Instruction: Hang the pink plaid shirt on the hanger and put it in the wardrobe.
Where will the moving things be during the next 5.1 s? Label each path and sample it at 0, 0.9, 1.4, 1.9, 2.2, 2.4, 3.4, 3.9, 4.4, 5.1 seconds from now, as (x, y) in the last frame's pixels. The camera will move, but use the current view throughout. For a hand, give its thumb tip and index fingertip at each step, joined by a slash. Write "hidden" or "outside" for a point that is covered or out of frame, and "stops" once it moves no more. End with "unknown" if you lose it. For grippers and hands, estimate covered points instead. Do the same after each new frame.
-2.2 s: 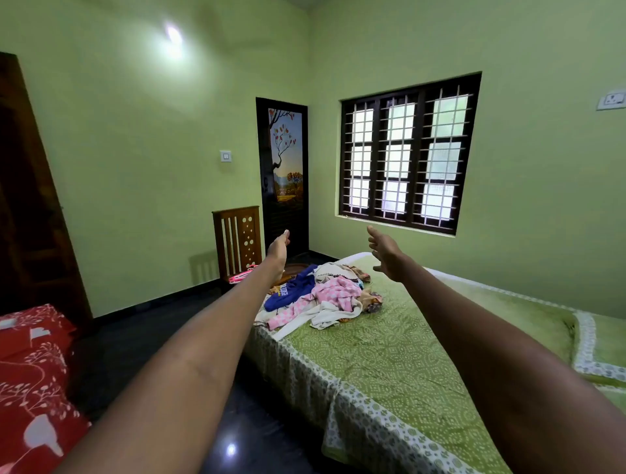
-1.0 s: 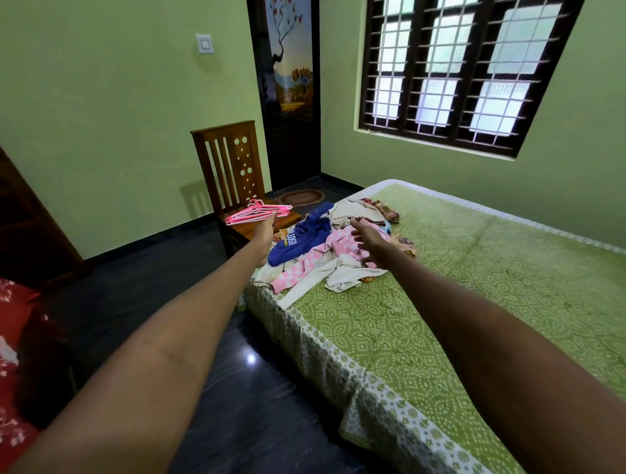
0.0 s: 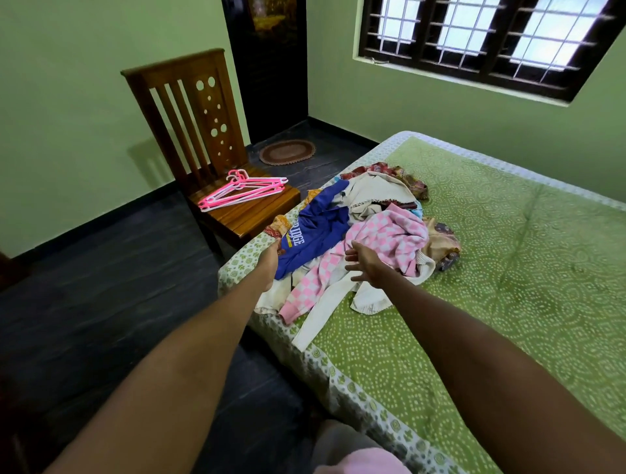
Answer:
pink and white checkered shirt: (381, 237) (381, 237) (381, 237) (383, 238) (377, 245) (371, 251) (351, 253) (344, 247) (342, 266) (331, 270)
left hand: (280, 244)/(288, 248) (329, 222)/(333, 229) (345, 227)/(348, 232) (352, 222)/(352, 232) (351, 233)/(355, 234) (334, 247)/(335, 243) (341, 224)/(346, 232) (342, 209)/(335, 199) (324, 215)/(330, 215) (295, 193)/(300, 199)
right hand: (351, 243)/(343, 256) (370, 235)/(361, 241) (358, 229)/(355, 233) (357, 230)/(357, 225) (339, 243)/(337, 240) (384, 248)/(374, 242) (375, 204)/(369, 213) (350, 177)/(343, 191) (351, 214)/(341, 205) (360, 208)/(359, 212)

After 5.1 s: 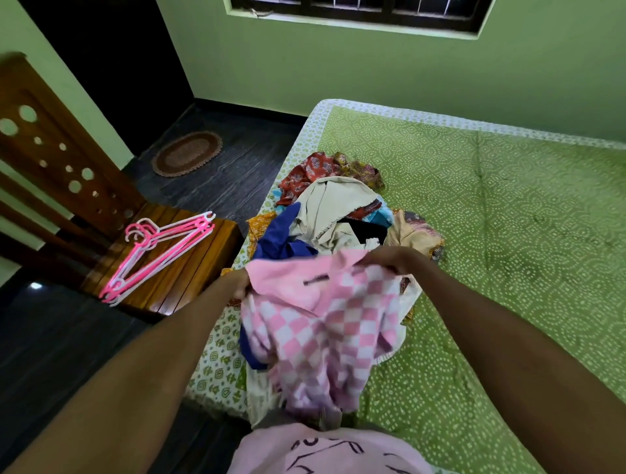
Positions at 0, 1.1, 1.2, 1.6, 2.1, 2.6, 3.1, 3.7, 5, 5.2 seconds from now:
pink and white checkered shirt: (323, 327) (315, 316) (315, 316) (315, 316) (315, 316) (315, 316) (315, 316) (315, 316) (318, 322) (311, 319)
pink plastic hanger: (156, 248) (156, 248) (156, 248) (156, 248) (156, 248) (154, 245) (196, 256) (303, 274) (316, 265) (318, 268)
left hand: (254, 278)/(265, 284) (242, 261)/(235, 256) (234, 263)/(228, 258) (166, 281)/(163, 277) (128, 261)/(119, 256) (121, 258)/(120, 257) (165, 255)/(169, 255) (279, 264)/(284, 261) (295, 264)/(299, 256) (265, 268)/(259, 255)
right hand: (357, 276)/(359, 282) (310, 260)/(308, 258) (298, 260)/(295, 256) (203, 271)/(195, 270) (164, 232)/(164, 231) (166, 227)/(159, 225) (196, 241)/(204, 242) (309, 254)/(311, 262) (311, 248)/(311, 256) (320, 257)/(317, 259)

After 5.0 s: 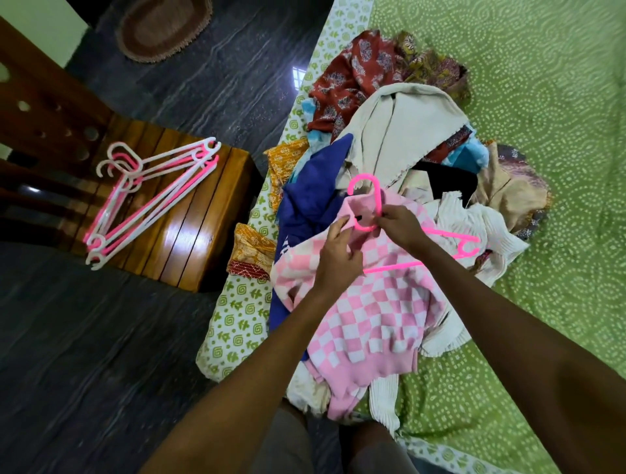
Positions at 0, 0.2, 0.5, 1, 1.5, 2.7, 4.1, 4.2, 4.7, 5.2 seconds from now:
pink and white checkered shirt: (367, 303) (357, 298) (354, 294) (354, 289) (351, 286) (344, 287) (349, 296) stops
pink plastic hanger: (377, 239) (379, 245) (388, 243) (402, 248) (386, 253) (383, 251) (335, 230) (331, 229) (324, 230) (317, 225)
left hand: (353, 248)/(357, 233) (307, 251)/(294, 227) (294, 276)/(294, 273) (298, 293)/(289, 290) (283, 268)/(270, 272) (232, 316)/(232, 321) (319, 223)/(317, 222) (317, 224)/(309, 219) (306, 212)/(308, 217) (335, 222)/(335, 209)
right hand: (374, 219)/(374, 230) (387, 233)/(383, 237) (400, 229)/(395, 232) (423, 236)/(418, 234) (408, 242)/(402, 246) (406, 243)/(400, 245) (329, 217)/(321, 215) (329, 219)/(324, 213) (371, 227)/(360, 217) (359, 215)/(345, 210)

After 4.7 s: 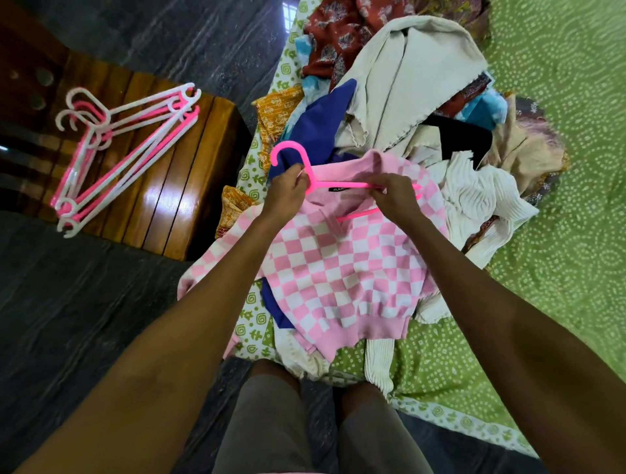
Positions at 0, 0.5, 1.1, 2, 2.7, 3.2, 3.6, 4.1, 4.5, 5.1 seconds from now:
pink and white checkered shirt: (340, 262) (346, 261) (346, 257) (347, 258) (347, 255) (337, 257) (335, 254) (338, 256) (345, 269) (378, 301)
pink plastic hanger: (321, 193) (314, 189) (320, 183) (313, 179) (316, 187) (315, 186) (315, 186) (307, 188) (340, 191) (396, 199)
left hand: (302, 174)/(304, 180) (335, 186)/(334, 170) (341, 171)/(333, 174) (331, 164)/(319, 170) (335, 177)/(326, 178) (279, 185)/(271, 176) (278, 195)/(267, 190) (265, 207)/(265, 212) (254, 235)/(257, 225) (310, 179)/(301, 160)
right hand: (373, 191)/(361, 179) (361, 178)/(346, 171) (396, 168)/(397, 170) (393, 200)/(393, 188) (417, 161)/(411, 158) (386, 180)/(389, 186) (348, 170)/(346, 165) (306, 179)/(316, 173) (338, 172)/(349, 185) (428, 169)/(444, 186)

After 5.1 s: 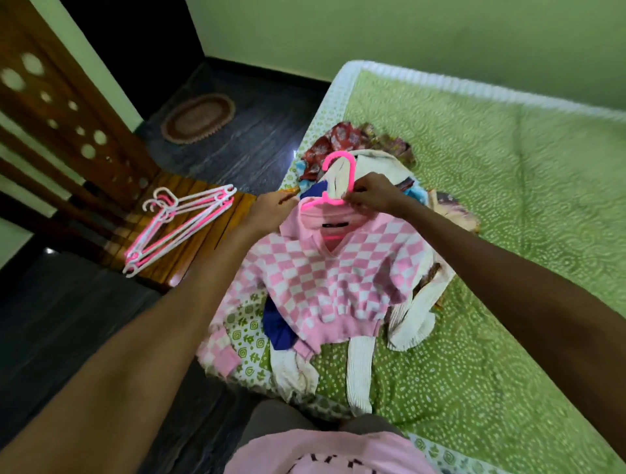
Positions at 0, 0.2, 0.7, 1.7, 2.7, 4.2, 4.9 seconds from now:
pink and white checkered shirt: (333, 274) (343, 255) (369, 183) (384, 136) (403, 155) outside hidden
pink plastic hanger: (333, 210) (344, 188) (399, 67) outside (461, 14) hidden hidden
left hand: (292, 201)/(290, 197) (312, 192)/(298, 203) (351, 56)/(353, 31) outside (404, 4)/outside outside unknown
right hand: (346, 198)/(358, 208) (359, 174)/(366, 183) (421, 53)/(424, 63) (492, 9)/outside (552, 39)/(556, 42) unknown

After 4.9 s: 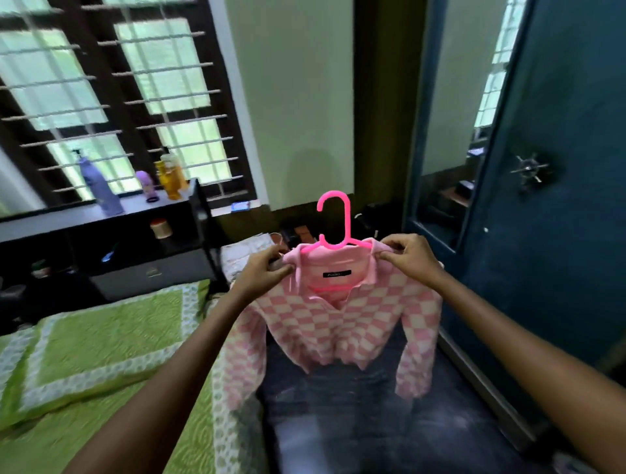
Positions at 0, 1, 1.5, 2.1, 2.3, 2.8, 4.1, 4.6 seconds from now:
pink and white checkered shirt: (335, 313) (434, 223) (435, 206) (424, 214) (421, 215) (418, 217) (377, 228) (367, 229)
pink plastic hanger: (335, 254) (452, 191) (452, 184) (446, 192) (444, 192) (436, 196) (395, 197) (392, 191)
teal metal wardrobe door: (558, 215) (558, 215) (567, 120) (574, 125) (571, 124) (566, 123) (512, 153) (578, 200)
left hand: (294, 265)/(291, 256) (445, 188)/(446, 185) (448, 182)/(449, 178) (442, 189)/(444, 186) (439, 191)/(441, 186) (431, 193)/(434, 189) (390, 193)/(394, 190) (385, 184)/(387, 184)
right hand: (377, 254)/(378, 250) (500, 180)/(504, 175) (513, 175)/(533, 166) (518, 176)/(535, 165) (518, 175)/(533, 166) (518, 173)/(530, 167) (490, 204)/(505, 197) (526, 255)/(567, 239)

